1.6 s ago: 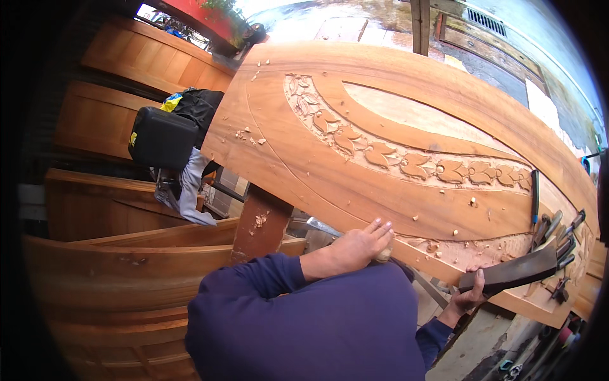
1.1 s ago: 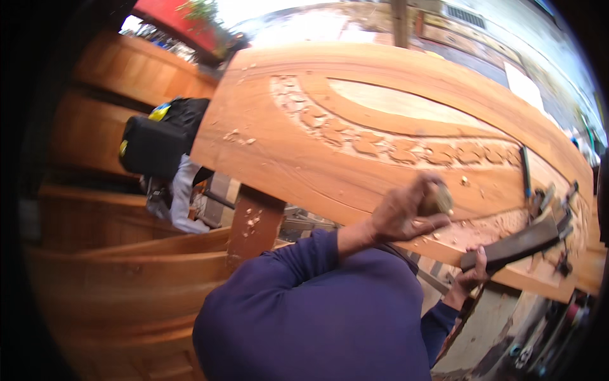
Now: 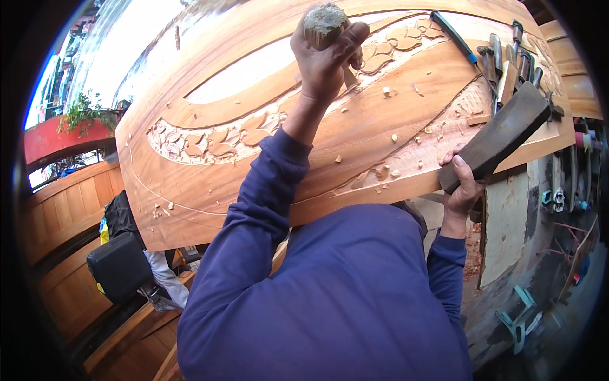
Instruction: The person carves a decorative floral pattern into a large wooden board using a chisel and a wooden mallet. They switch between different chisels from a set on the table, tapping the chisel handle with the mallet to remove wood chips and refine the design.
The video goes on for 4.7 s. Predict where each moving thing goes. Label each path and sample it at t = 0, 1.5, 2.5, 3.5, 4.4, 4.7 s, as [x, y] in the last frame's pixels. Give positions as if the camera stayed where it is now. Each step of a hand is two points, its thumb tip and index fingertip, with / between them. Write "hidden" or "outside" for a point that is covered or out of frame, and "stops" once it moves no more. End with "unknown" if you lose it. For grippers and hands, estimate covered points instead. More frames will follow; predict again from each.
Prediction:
wide chisel with wooden handle: [329, 38] [336, 63] [386, 39] [363, 44] [265, 69] [289, 54]
dark wooden mallet: [498, 136] [476, 81] [452, 62] [528, 73] [464, 111] [467, 112]
left hand: [356, 28]/[342, 25] [363, 56]/[352, 60] [416, 54]/[408, 47] [391, 62]/[381, 51] [256, 64]/[272, 47] [286, 22]/[295, 21]
right hand: [459, 159]/[470, 143] [472, 149]/[514, 114] [464, 130]/[490, 80] [491, 94]/[518, 70] [434, 162]/[456, 134] [435, 161]/[459, 131]

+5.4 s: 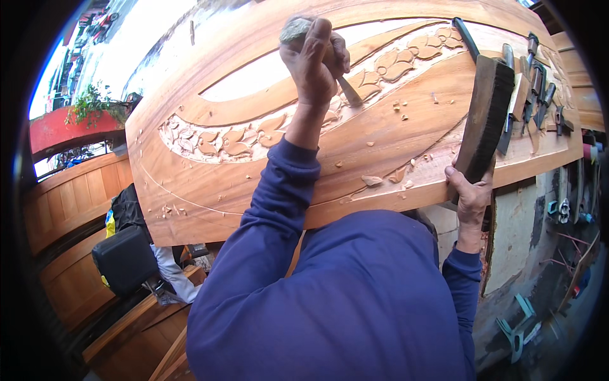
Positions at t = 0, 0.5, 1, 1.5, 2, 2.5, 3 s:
wide chisel with wooden handle: [325, 57] [325, 66] [353, 90] [314, 64] [347, 50] [344, 63] [205, 172]
dark wooden mallet: [484, 122] hidden [373, 55] [515, 72] hidden [383, 37] [456, 111]
left hand: [318, 24]/[322, 31] [350, 49]/[338, 47] [366, 71]/[356, 49] [339, 47]/[330, 52] [378, 40]/[371, 44] [375, 54]/[368, 61] [236, 139]/[220, 145]

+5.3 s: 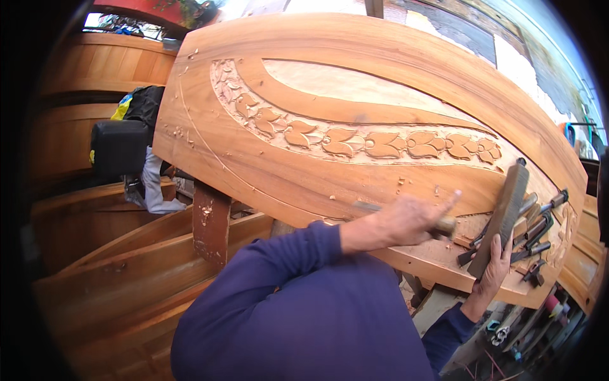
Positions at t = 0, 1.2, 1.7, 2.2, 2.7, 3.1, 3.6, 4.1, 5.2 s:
wide chisel with wooden handle: [419, 221] [465, 147] [468, 165] stops
dark wooden mallet: [503, 217] [545, 202] [535, 214] [534, 218] [512, 193] [506, 193] [526, 208] [536, 219] [510, 189]
left hand: [439, 237]/[454, 192] [493, 162]/[486, 133] [492, 192]/[488, 156] [489, 188]/[488, 154] [487, 191]/[485, 158] [484, 188]/[484, 160] [482, 185]/[483, 154] stops
right hand: [495, 238]/[504, 225] [512, 226]/[529, 208] [505, 233]/[523, 215] [503, 237]/[521, 221] [482, 223]/[507, 210] [472, 223]/[507, 207] [491, 221]/[522, 215] [505, 223]/[528, 216] [484, 214]/[518, 204]

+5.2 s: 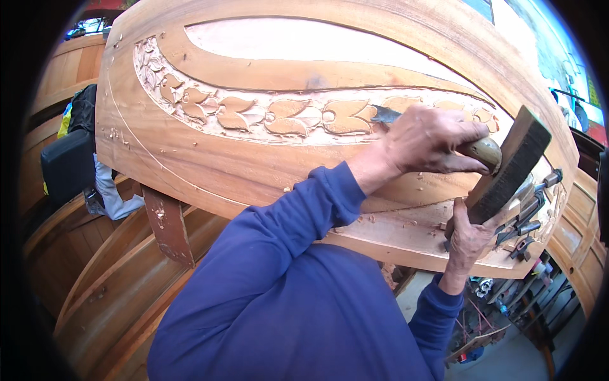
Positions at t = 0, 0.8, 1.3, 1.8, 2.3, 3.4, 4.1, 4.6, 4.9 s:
wide chisel with wooden handle: [457, 142] [449, 155] [448, 166] [432, 178] [449, 152] [393, 196] [446, 171] [452, 161] [449, 162]
dark wooden mallet: [507, 171] [540, 242] [493, 204] [485, 219] [512, 241] [459, 285] [497, 255] [507, 213] [503, 197]
left hand: [480, 173]/[481, 131] [467, 186]/[472, 145] [455, 202]/[465, 158] [436, 218]/[452, 174] [470, 192]/[465, 147] [379, 244]/[411, 198] [464, 216]/[456, 177] [470, 201]/[456, 160] [467, 200]/[451, 159]
right hand: [475, 199]/[516, 189] [506, 232]/[533, 232] [452, 222]/[490, 226] [424, 230]/[469, 232] [466, 236]/[499, 237] [401, 243]/[441, 248] [456, 249]/[480, 247] [457, 220]/[495, 218] [454, 216]/[493, 214]

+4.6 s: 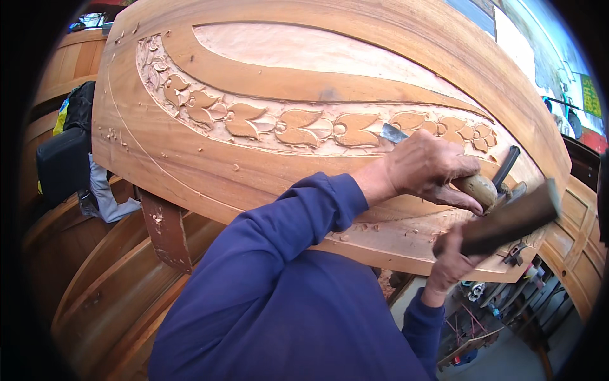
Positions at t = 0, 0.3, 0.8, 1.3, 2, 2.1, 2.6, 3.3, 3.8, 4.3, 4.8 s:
wide chisel with wooden handle: [455, 175] [452, 175] [444, 180] [439, 187] [420, 228] [445, 213] [461, 115] [457, 110] [457, 110] [455, 110] [450, 104]
dark wooden mallet: [502, 222] [499, 208] [498, 243] [510, 263] [494, 261] [507, 254] [550, 176] [513, 116] [509, 106] [541, 113] [520, 84]
left hand: [470, 213]/[458, 174] [468, 212]/[454, 173] [459, 217]/[445, 178] [450, 229]/[439, 185] [433, 264]/[442, 219] [463, 243]/[467, 207] [495, 129]/[483, 86] [492, 124]/[476, 83] [489, 125]/[474, 85] [486, 126]/[474, 80] [476, 113]/[457, 64]
right hand: [455, 229]/[491, 227] [453, 224]/[489, 223] [443, 230]/[484, 231] [465, 247]/[495, 251] [441, 261]/[471, 254] [463, 254]/[489, 243] [521, 190]/[548, 174] [494, 149]/[514, 124] [494, 145]/[518, 116] [506, 137]/[530, 112] [505, 131]/[534, 98]

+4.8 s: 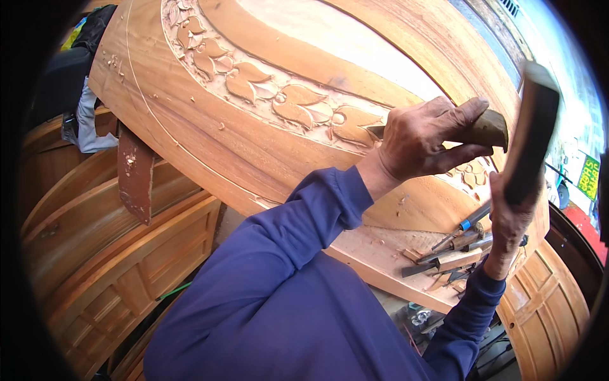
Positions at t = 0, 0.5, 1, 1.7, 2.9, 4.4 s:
wide chisel with wooden handle: [457, 130] [461, 172] [462, 143] [460, 141] [454, 132] [437, 191]
dark wooden mallet: [529, 138] [539, 151] [534, 181] [537, 166] [555, 161] [465, 280]
left hand: [479, 147]/[478, 96] [477, 193]/[494, 144] [487, 168]/[496, 126] [483, 164]/[493, 125] [483, 154]/[487, 102] [449, 235]/[451, 195]
right hand: [500, 174]/[538, 155] [495, 191]/[534, 170] [501, 200]/[533, 187] [500, 187]/[530, 171] [509, 174]/[542, 156] [428, 280]/[462, 279]

